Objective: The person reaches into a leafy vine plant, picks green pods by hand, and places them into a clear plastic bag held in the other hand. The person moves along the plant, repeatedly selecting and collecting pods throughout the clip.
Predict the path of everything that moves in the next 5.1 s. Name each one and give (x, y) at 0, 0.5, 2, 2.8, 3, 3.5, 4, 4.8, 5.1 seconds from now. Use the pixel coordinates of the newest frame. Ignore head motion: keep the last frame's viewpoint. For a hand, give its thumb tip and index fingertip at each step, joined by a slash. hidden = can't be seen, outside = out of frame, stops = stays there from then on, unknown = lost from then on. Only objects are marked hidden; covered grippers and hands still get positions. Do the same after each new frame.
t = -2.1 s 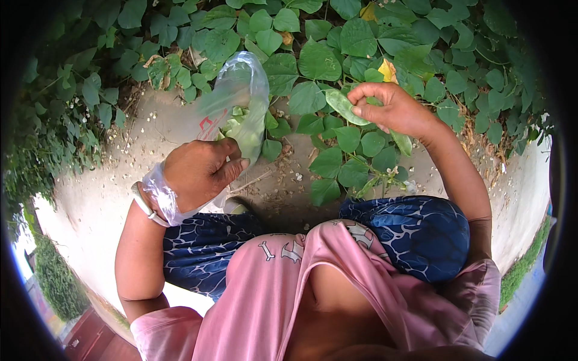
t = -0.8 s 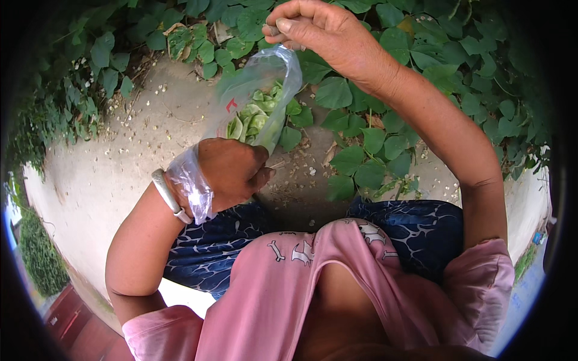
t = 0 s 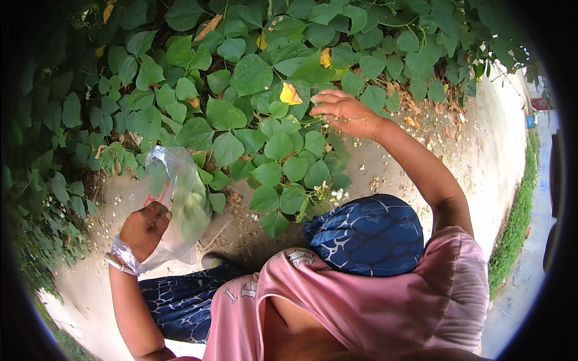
clear plastic bag: (176, 199) (176, 199) (166, 191) (171, 214) (161, 225) (130, 235) (118, 246) (97, 280) (96, 273)
green bean pod: hidden hidden (330, 63) (163, 210) hidden hidden hidden hidden hidden
left hand: (168, 217)/(165, 217) (171, 220)/(171, 218) (190, 230)/(183, 227) (169, 232)/(165, 231) (142, 215)/(142, 211) (101, 216)/(104, 207) (88, 239)/(95, 230) (79, 264)/(88, 256) (87, 271)/(95, 265)
right hand: (328, 120)/(314, 111) (308, 136)/(303, 130) (314, 37)/(300, 27) (213, 176)/(212, 175) (276, 191)/(271, 184) (354, 129)/(355, 122) (324, 143)/(328, 136) (172, 223)/(174, 211) (142, 156)/(136, 150)

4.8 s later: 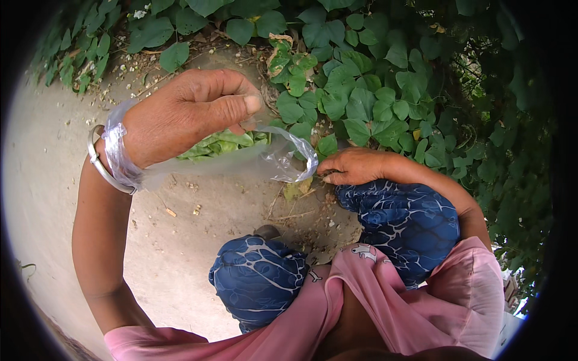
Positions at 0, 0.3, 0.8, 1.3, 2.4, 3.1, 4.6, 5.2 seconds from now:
clear plastic bag: (230, 161) (263, 153) (289, 124) (317, 108) (373, 32) (336, 40) (343, 44) (363, 40)
left hand: (259, 103)/(258, 113) (253, 130)/(253, 138) (276, 133)/(270, 138) (294, 85)/(278, 105) outside/(347, 11) (335, 28)/(320, 29) (367, 58)/(353, 50) (379, 45)/(357, 43)
right hand: (330, 182)/(321, 172) (314, 100)/(311, 89) (380, 128)/(382, 113) (356, 61)/(357, 49) (380, 61)/(381, 53) (323, 29)/(316, 26) outside (386, 12)/(372, 7)

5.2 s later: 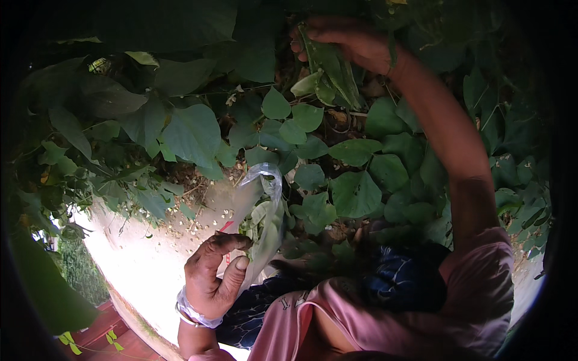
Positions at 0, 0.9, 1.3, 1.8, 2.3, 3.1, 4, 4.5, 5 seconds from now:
clear plastic bag: (257, 217) (271, 218) (271, 218) (270, 221) (271, 220) (271, 219) (271, 224) stops
bunch of green bean pods: (332, 72) (316, 113) (326, 115) (340, 119) (341, 118) (344, 116) (354, 122) (347, 123) (352, 124)
left hand: (249, 259)/(241, 245) (289, 106)/(290, 106) (289, 107)/(295, 107) (299, 111)/(304, 113) (299, 114)/(303, 116) (295, 111)/(299, 114) (309, 116)/(314, 121) (307, 116)/(312, 120) (311, 121)/(316, 126)
right hand: (312, 35)/(292, 36) (291, 89)/(278, 86) (301, 91)/(287, 87) (306, 96)/(295, 95) (309, 97)/(299, 82) (313, 87)/(297, 89) (321, 96)/(310, 98) (323, 95)/(309, 98) (323, 95)/(314, 99)

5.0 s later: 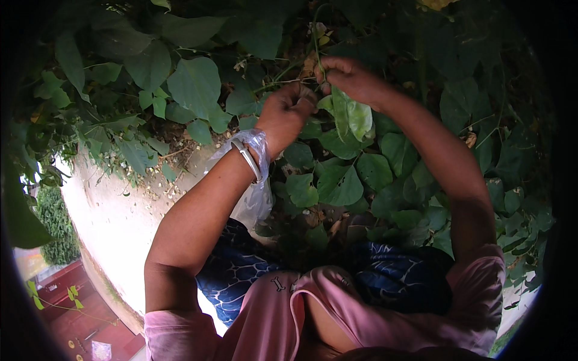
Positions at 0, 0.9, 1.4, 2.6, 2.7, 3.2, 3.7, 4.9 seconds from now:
bunch of green bean pods: (351, 112) (356, 110) (362, 96) (361, 119) (360, 118) (372, 115) (373, 126) (346, 152)
left hand: (311, 99)/(315, 105) (318, 101)/(320, 107) (312, 92)/(318, 96) (322, 106)/(322, 110) (322, 112)/(322, 115) (332, 112)/(339, 116) (327, 80)/(327, 96) (311, 69)/(324, 74)
right hand: (328, 78)/(319, 80) (336, 73)/(325, 74) (339, 49)/(335, 44) (333, 105)/(329, 78) (333, 107)/(331, 78) (348, 105)/(333, 75) (346, 118)/(339, 86) (322, 143)/(314, 115)

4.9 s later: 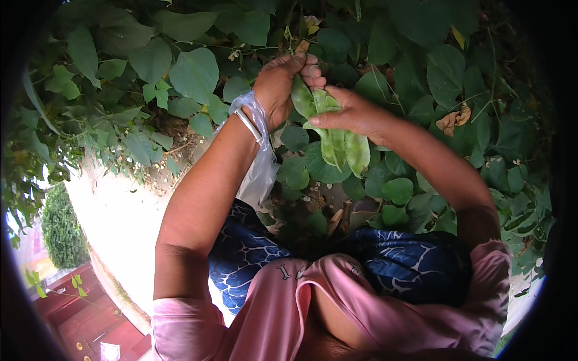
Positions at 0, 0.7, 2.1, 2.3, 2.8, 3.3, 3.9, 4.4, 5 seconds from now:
clear plastic bag: (257, 173) (251, 170) (248, 180) (246, 180) (244, 182) (236, 183) (218, 199) (215, 190) (203, 194)
bunch of green bean pods: (338, 132) (363, 116) (362, 119) (365, 128) (399, 93) (359, 131) (185, 183) (227, 199) hidden
left hand: (300, 57)/(313, 61) (311, 76)/(311, 80) (294, 92)/(295, 94) (295, 95)/(294, 99) (291, 93)/(291, 95) (260, 96)/(263, 100) (239, 235)/(238, 234) (241, 244)/(241, 241) (236, 246)/(241, 240)
right hand: (313, 123)/(306, 99) (346, 107)/(345, 80) (343, 110)/(345, 84) (345, 120)/(345, 93) (386, 75)/(387, 63) (341, 120)/(338, 107) (190, 191)/(170, 178) (250, 209)/(238, 204) (234, 204)/(231, 199)

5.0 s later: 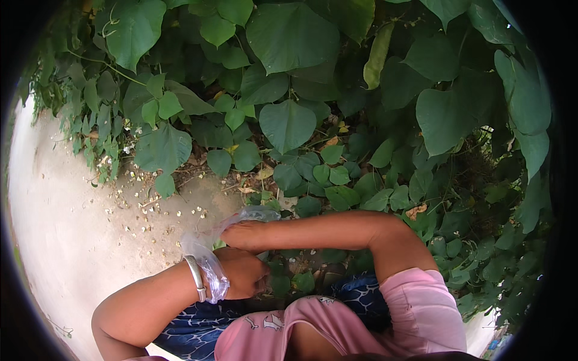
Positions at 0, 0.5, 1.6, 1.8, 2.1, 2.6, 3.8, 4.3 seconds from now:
clear plastic bag: (230, 226) (244, 226) (239, 222) (238, 222) (243, 218) (207, 247) (232, 257) (230, 266)
green bean pod: (377, 56) (377, 56) (399, 104) (403, 113) (279, 188) hidden hidden hidden
left hand: (261, 283)/(257, 280) (270, 270)/(264, 264) (276, 262)/(265, 255) (274, 262)/(263, 256) (272, 261)/(260, 256) (260, 263)/(257, 255) (279, 231)/(278, 228) (281, 215)/(289, 211)
right hand: (232, 248)/(228, 242) (393, 44)/(400, 44) (404, 73)/(395, 70) (405, 77)/(392, 74) (266, 168)/(257, 169) (224, 225)/(209, 213) (222, 250)/(219, 245) (371, 198)/(371, 183)

